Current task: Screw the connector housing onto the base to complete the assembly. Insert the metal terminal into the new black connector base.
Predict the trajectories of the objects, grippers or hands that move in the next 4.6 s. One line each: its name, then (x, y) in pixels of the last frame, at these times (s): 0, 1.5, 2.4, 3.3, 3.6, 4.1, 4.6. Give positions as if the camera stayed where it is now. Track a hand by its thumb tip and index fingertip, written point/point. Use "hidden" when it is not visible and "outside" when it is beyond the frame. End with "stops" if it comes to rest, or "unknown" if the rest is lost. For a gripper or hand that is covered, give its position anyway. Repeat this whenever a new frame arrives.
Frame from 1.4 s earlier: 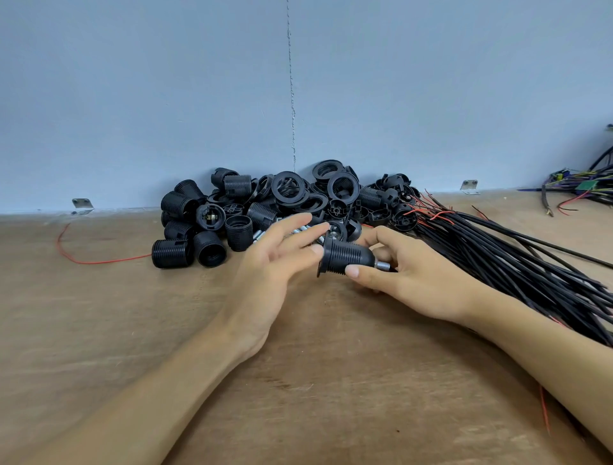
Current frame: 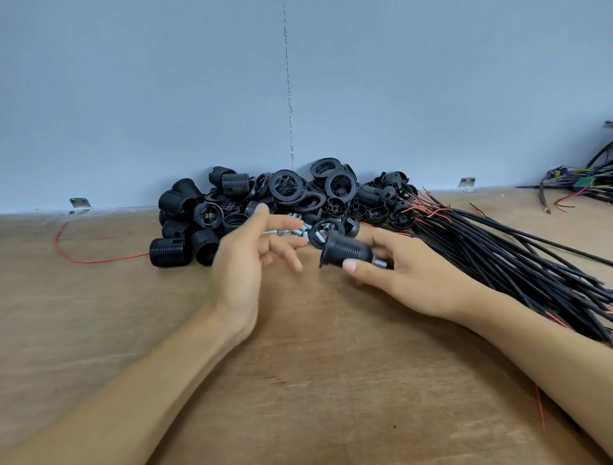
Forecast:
assembled black lamp socket with cable: (346, 252) (342, 256) (363, 212) (483, 185) (488, 185) (497, 185) (497, 185)
left hand: (264, 210)/(308, 227) (333, 273)/(319, 220) (326, 276)/(333, 275) (328, 272)/(337, 269) (327, 271)/(338, 267) (319, 266)/(329, 263) (282, 245)/(291, 242)
right hand: (347, 267)/(350, 254) (346, 263)/(349, 276) (366, 225)/(367, 201) (480, 194)/(498, 195) (477, 179)/(477, 171) (335, 200)/(331, 199) (358, 225)/(341, 209)

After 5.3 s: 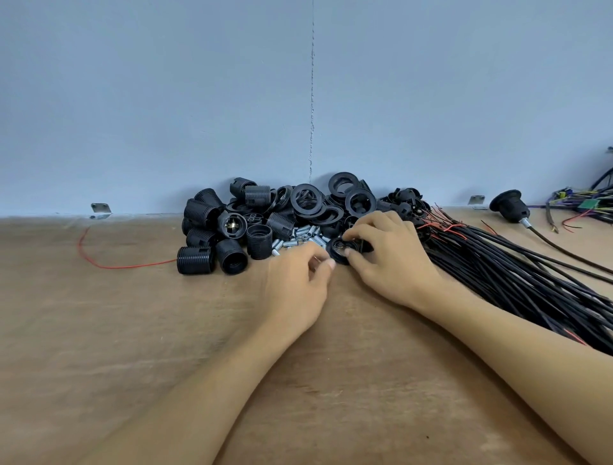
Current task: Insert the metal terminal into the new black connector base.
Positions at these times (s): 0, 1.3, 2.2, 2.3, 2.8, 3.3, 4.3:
small threaded metal tube: hidden (317, 254) (353, 266) (351, 265) (346, 260) (348, 262) (349, 266)
left hand: (326, 255)/(328, 261) (317, 252)/(316, 248) (348, 271)/(353, 267) (347, 271)/(352, 267) (341, 267)/(347, 266) (340, 264)/(346, 267) (346, 274)/(346, 265)
right hand: (348, 248)/(345, 238) (339, 234)/(344, 240) (357, 249)/(354, 255) (357, 252)/(355, 256) (356, 265)/(354, 257) (357, 267)/(353, 256) (359, 243)/(357, 276)

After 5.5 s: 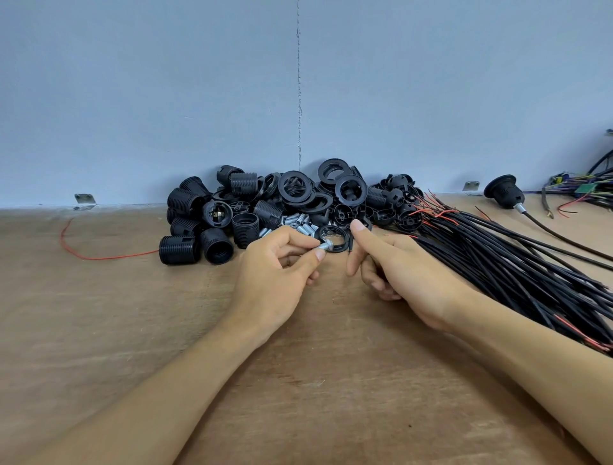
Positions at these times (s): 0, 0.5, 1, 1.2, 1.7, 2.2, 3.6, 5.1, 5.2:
small threaded metal tube: (323, 247) (325, 249) (326, 251) (328, 261) (329, 267) (330, 267) (333, 258) (326, 252) (328, 253)
small metal nut: (329, 244) (331, 247) (331, 250) (334, 260) (336, 267) (336, 267) (336, 258) (329, 251) (332, 253)
black domed socket base cap: hidden hidden hidden (363, 229) (363, 229) (363, 236) (352, 260) (343, 250) (347, 252)
left hand: (321, 253)/(321, 248) (321, 255)/(321, 250) (321, 255)/(322, 251) (328, 267)/(327, 262) (330, 272)/(330, 265) (331, 272)/(331, 264) (325, 260)/(330, 254) (322, 254)/(325, 246) (324, 256)/(327, 247)
right hand: (352, 219)/(341, 269) (353, 220)/(334, 250) (354, 234)/(344, 237) (361, 248)/(358, 211) (362, 251)/(373, 228) (355, 257)/(354, 236) (353, 244)/(345, 242) (348, 238)/(339, 243) (347, 231)/(340, 250)

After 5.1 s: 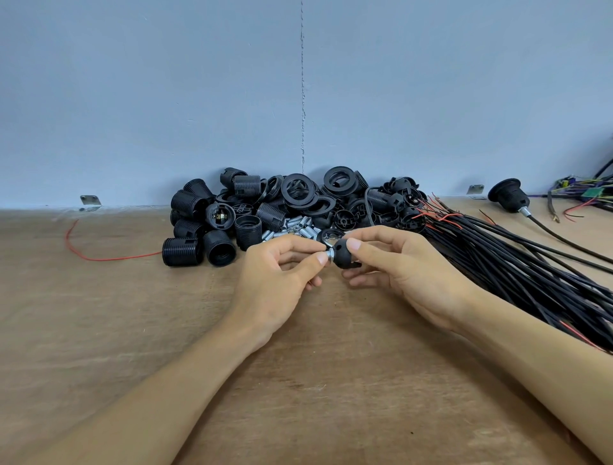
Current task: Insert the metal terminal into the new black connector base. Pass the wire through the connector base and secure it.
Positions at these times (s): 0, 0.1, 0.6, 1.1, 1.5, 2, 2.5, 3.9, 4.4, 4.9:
small threaded metal tube: (328, 255) (330, 256) (333, 257) (325, 252) (329, 255) (348, 267) (344, 262) (320, 267) (316, 278) (317, 280)
small metal nut: (331, 254) (334, 256) (338, 256) (330, 252) (332, 253) (352, 266) (349, 261) (327, 268) (322, 277) (323, 279)
black domed socket base cap: (345, 253) (349, 255) (351, 255) (342, 253) (344, 250) (365, 265) (362, 259) (340, 271) (332, 274) (333, 275)
left hand: (324, 257)/(327, 249) (326, 259)/(329, 250) (329, 262)/(333, 252) (321, 255)/(326, 245) (324, 257)/(329, 255) (341, 269)/(348, 264) (339, 265)/(345, 263) (327, 288)/(346, 247) (350, 284)/(346, 252) (352, 286)/(349, 253)
right hand: (350, 242)/(341, 246) (349, 234)/(342, 253) (351, 227)/(357, 277) (359, 219)/(349, 263) (348, 246)/(351, 239) (360, 225)/(378, 272) (360, 219)/(362, 279) (338, 271)/(338, 267) (414, 237)/(410, 227) (443, 209)/(433, 195)

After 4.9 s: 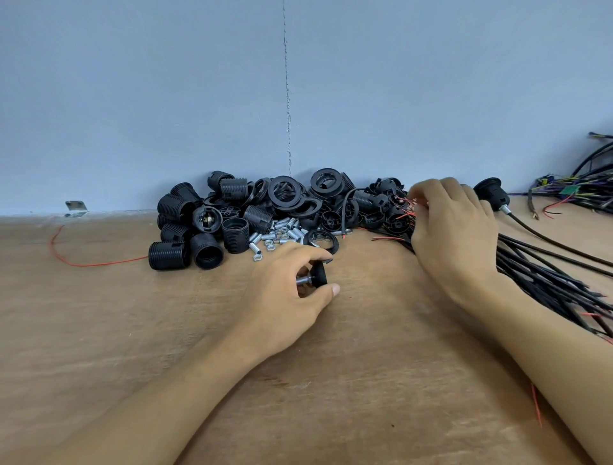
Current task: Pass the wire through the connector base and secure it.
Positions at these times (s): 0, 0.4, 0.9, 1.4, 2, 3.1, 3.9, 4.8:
small threaded metal tube: (303, 280) hidden hidden hidden hidden (305, 281) (358, 305) (319, 245)
small metal nut: (308, 279) hidden hidden hidden hidden hidden (360, 297) (313, 244)
black domed socket base cap: (318, 275) (322, 268) (324, 266) (286, 243) (326, 269) (320, 265) (363, 281) hidden
black cable with red and black leads: hidden (436, 272) (439, 274) (388, 217) (462, 155) (441, 178) (361, 229) (350, 250)
left hand: (337, 285)/(334, 253) (343, 279)/(332, 244) (343, 275)/(336, 246) (303, 243)/(282, 218) (342, 283)/(337, 252) (348, 275)/(330, 250) (371, 270)/(368, 265) (309, 230)/(298, 235)
right hand: (424, 209)/(415, 195) (343, 248)/(335, 223) (338, 257)/(340, 236) (371, 209)/(374, 211) (431, 163)/(405, 195) (412, 180)/(387, 204) (355, 209)/(330, 237) (338, 240)/(339, 253)

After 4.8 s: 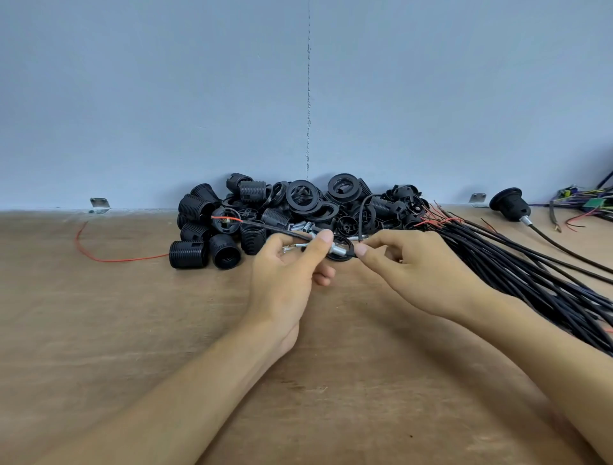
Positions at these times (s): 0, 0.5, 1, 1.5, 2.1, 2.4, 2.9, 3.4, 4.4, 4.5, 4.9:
small threaded metal tube: (337, 250) (313, 249) (348, 261) (362, 275) hidden hidden hidden hidden hidden hidden hidden
small metal nut: (331, 248) (337, 254) (343, 260) hidden hidden hidden hidden hidden hidden hidden hidden
black domed socket base cap: hidden hidden (332, 257) (345, 272) (358, 272) (358, 271) (365, 271) (382, 269) (391, 264) (391, 267) (392, 261)
black cable with red and black leads: (369, 256) (393, 249) (417, 242) (428, 252) (424, 258) (424, 258) (432, 255) (443, 250) stops
black threaded socket housing: (253, 238) (253, 238) (253, 238) (253, 238) (253, 238) (254, 228) (267, 236) (336, 266) (321, 279) (322, 280) (332, 276)
left hand: (329, 235)/(316, 239) (308, 238)/(301, 240) (343, 263)/(328, 248) (347, 285)/(347, 258) (266, 247)/(268, 229) (260, 250)/(271, 240) (271, 244)/(280, 238) (346, 284)/(344, 248) (344, 292)/(338, 260) (348, 290)/(340, 255) (341, 292)/(337, 255)
right hand: (357, 245)/(357, 258) (392, 236)/(402, 249) (431, 224)/(438, 230) (346, 275)/(337, 253) (350, 274)/(339, 264) (351, 274)/(339, 264) (352, 273)/(348, 269) (358, 274)/(362, 275) (363, 265)/(361, 268) (360, 268)/(358, 271) (355, 265)/(355, 269)

